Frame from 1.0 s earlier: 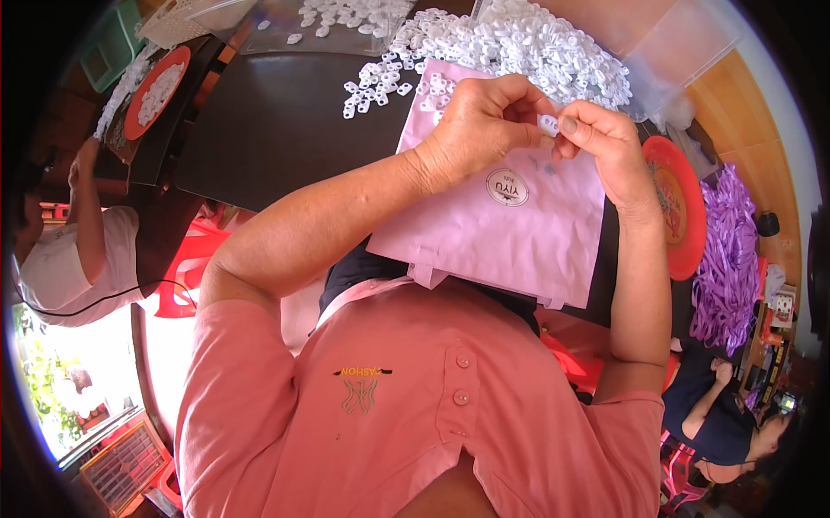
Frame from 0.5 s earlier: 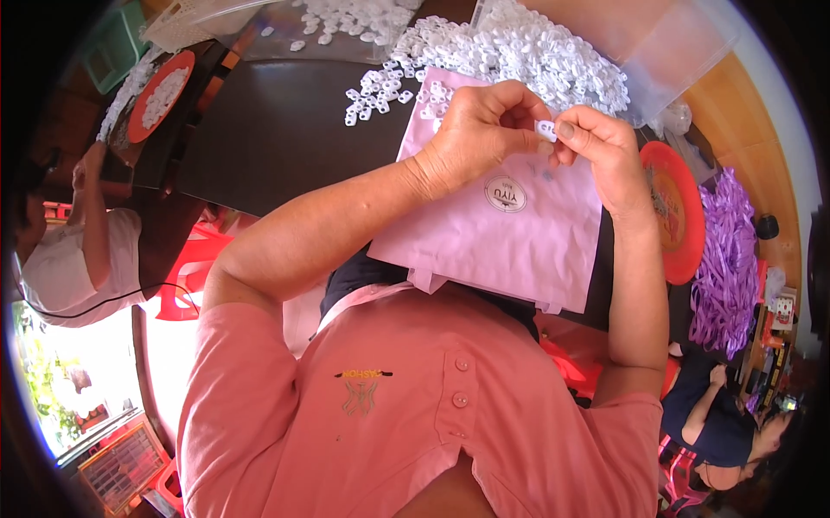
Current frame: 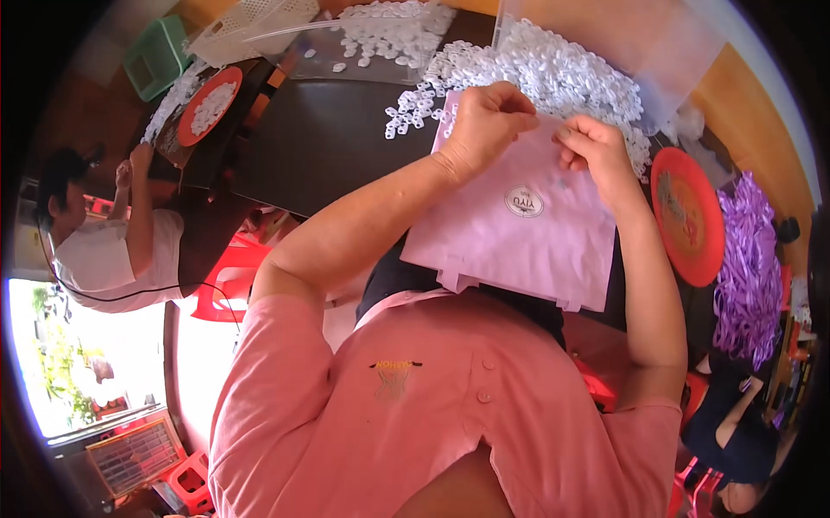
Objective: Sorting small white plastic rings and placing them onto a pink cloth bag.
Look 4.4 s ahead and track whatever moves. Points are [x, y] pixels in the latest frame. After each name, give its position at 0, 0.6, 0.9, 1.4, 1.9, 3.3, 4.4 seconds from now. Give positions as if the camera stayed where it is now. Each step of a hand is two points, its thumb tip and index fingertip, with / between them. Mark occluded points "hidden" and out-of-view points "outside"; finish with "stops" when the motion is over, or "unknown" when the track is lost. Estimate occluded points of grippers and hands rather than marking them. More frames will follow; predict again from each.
left hand: [535, 121]/[531, 118] [525, 137]/[517, 123] outside [473, 131]/[465, 118] [533, 164]/[539, 158] [531, 155]/[535, 146] [545, 153]/[541, 149]

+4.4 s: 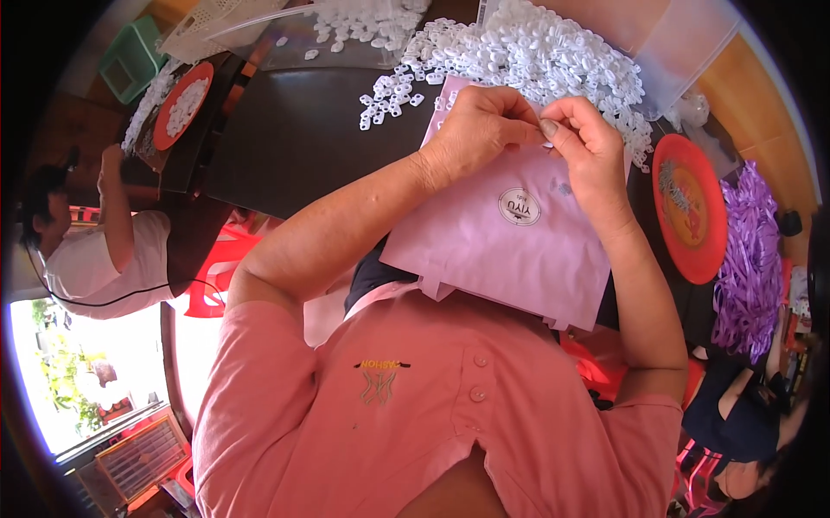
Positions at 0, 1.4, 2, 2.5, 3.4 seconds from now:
small white plastic ring: [546, 140] [542, 125] [530, 122] [531, 116] [536, 112]
left hand: [538, 139]/[534, 134] [542, 131]/[538, 129] [531, 119]/[531, 118] [529, 117]/[528, 115] [531, 113]/[527, 113]

